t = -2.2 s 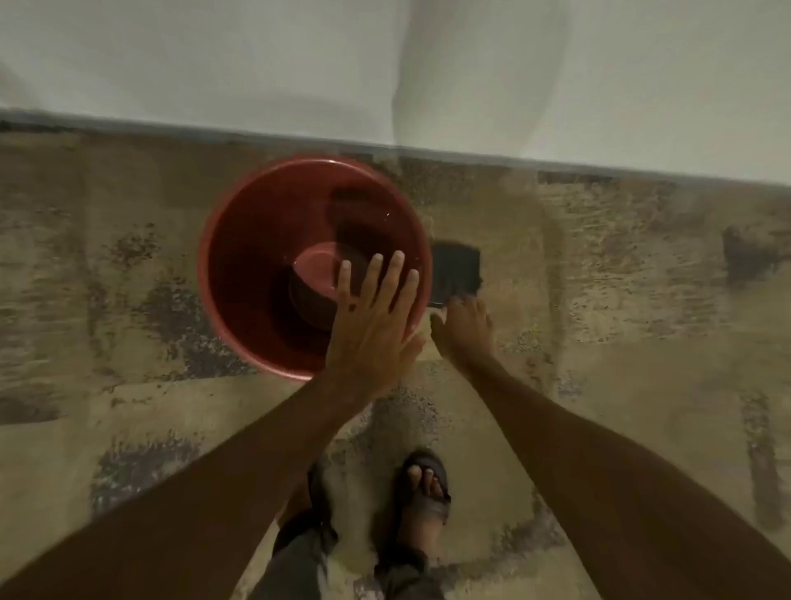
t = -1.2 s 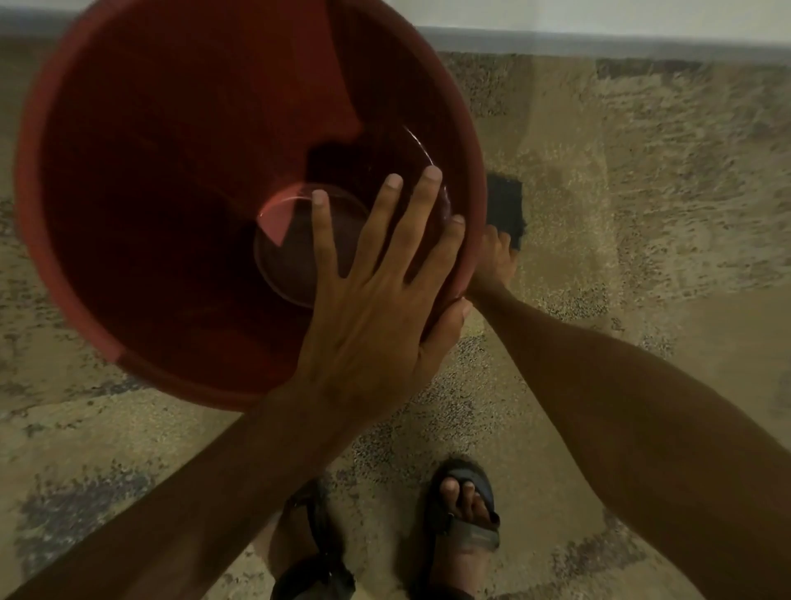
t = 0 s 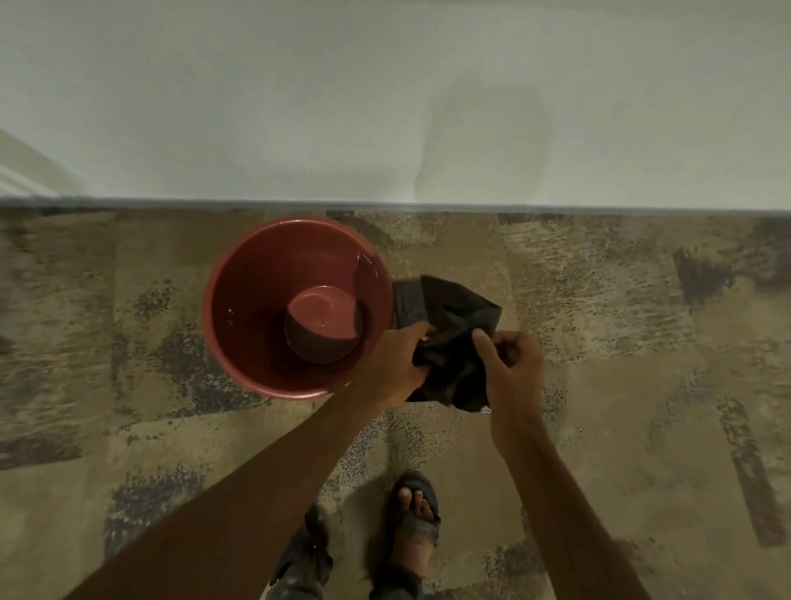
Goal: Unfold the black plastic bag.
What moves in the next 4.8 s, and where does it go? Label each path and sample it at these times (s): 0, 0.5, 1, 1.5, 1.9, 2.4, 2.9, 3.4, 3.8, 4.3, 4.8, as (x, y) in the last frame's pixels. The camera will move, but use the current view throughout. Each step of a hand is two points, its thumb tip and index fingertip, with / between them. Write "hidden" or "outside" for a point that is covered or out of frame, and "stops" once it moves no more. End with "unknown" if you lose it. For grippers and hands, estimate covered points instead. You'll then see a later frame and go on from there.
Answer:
black plastic bag: (455, 344) (471, 350) (470, 322) (497, 371) (533, 420) (531, 406) (510, 388) (507, 377) (496, 370) (493, 386) (326, 400)
left hand: (429, 367)/(438, 338) (417, 316)/(422, 305) (467, 305)/(459, 280) (462, 401)/(446, 354) (505, 355)/(496, 395) (420, 333)/(425, 309) (388, 356)/(421, 316) (388, 345)/(415, 284) (378, 346)/(391, 288) (362, 379)/(365, 261) (204, 405)/(165, 224)
right hand: (479, 334)/(487, 343) (531, 340)/(534, 350) (470, 323)/(497, 304) (564, 362)/(533, 358) (520, 363)/(552, 301) (586, 352)/(572, 328) (608, 329)/(609, 298) (606, 330)/(601, 324) (559, 326)/(581, 275) (551, 306)/(586, 223) (475, 270)/(538, 139)

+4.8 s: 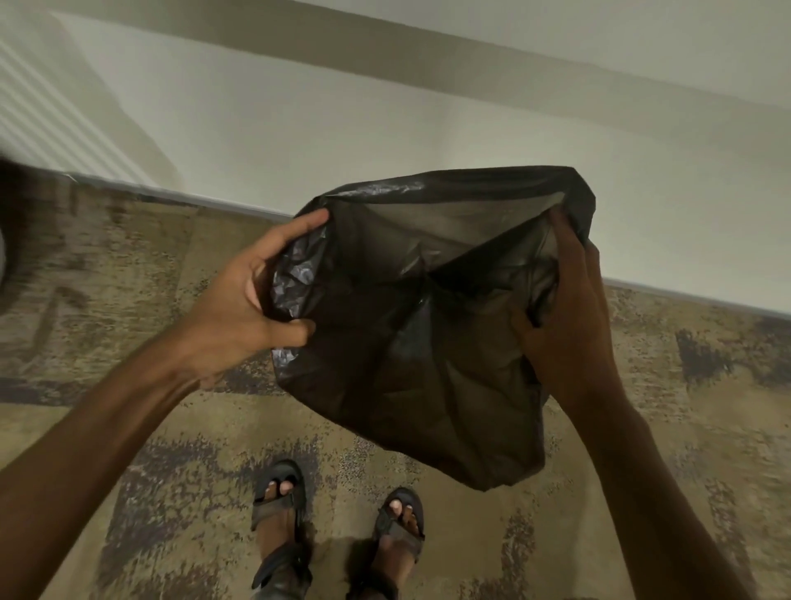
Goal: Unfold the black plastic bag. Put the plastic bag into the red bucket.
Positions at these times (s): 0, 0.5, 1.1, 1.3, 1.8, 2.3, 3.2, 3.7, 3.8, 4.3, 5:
black plastic bag: (426, 319) (313, 305) (289, 326) (295, 336) (327, 335) (354, 294) (343, 292) (343, 293) (344, 293) (343, 295) (343, 306)
left hand: (315, 339)/(330, 222) (202, 330)/(204, 203) (214, 330)/(222, 244) (216, 285)/(225, 260) (246, 284)/(265, 267) (273, 253)/(293, 243) (270, 282)/(278, 270) (261, 300)/(267, 295) (262, 304)/(269, 297) (263, 339)/(274, 315) (265, 339)/(270, 337)
right hand: (503, 287)/(555, 212) (403, 278)/(439, 196) (379, 314)/(392, 274) (381, 320)/(400, 292) (417, 294)/(404, 283) (423, 259)/(410, 240) (414, 278)/(408, 285) (436, 313)/(439, 307) (435, 311)/(432, 304) (410, 325)/(421, 316) (421, 372)/(417, 367)

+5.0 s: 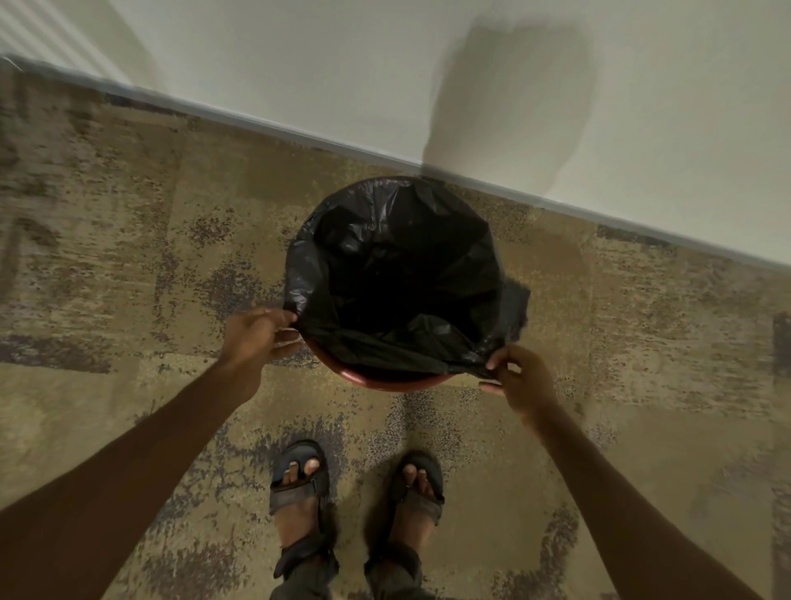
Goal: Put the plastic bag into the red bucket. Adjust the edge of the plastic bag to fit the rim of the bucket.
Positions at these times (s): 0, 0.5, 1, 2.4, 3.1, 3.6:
left hand: (288, 321)/(294, 318) (303, 355)/(294, 330) (300, 363)/(299, 347) (315, 325)/(312, 303) (306, 321)/(304, 300) (319, 326)/(316, 327)
right hand: (493, 371)/(491, 367) (456, 384)/(479, 356) (443, 389)/(469, 355) (393, 315)/(388, 288) (429, 321)/(432, 308) (474, 333)/(491, 337)

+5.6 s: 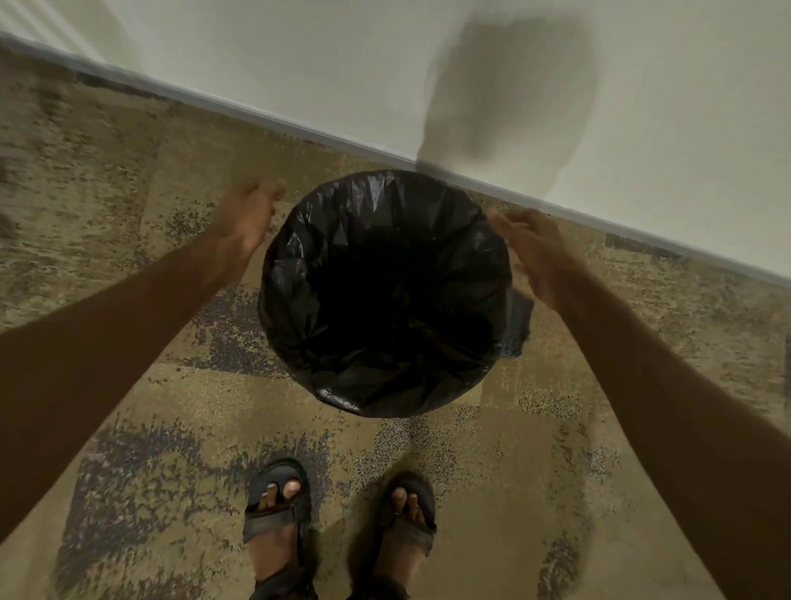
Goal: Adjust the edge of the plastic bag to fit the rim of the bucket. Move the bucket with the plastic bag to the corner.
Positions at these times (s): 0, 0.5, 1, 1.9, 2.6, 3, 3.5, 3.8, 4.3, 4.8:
red plastic bucket: (386, 293) (386, 293) (386, 293) (389, 292) (388, 298) (367, 297) (121, 242) outside outside outside
black plastic bag: (386, 293) (386, 298) (387, 296) (390, 293) (388, 298) (366, 297) (111, 241) outside outside outside
right hand: (483, 210)/(486, 227) (453, 211)/(451, 227) (508, 245)/(525, 253) (464, 364)/(460, 347) (465, 367)/(474, 355) (446, 372)/(456, 346) (231, 290)/(241, 263) (63, 220)/(56, 195) outside outside

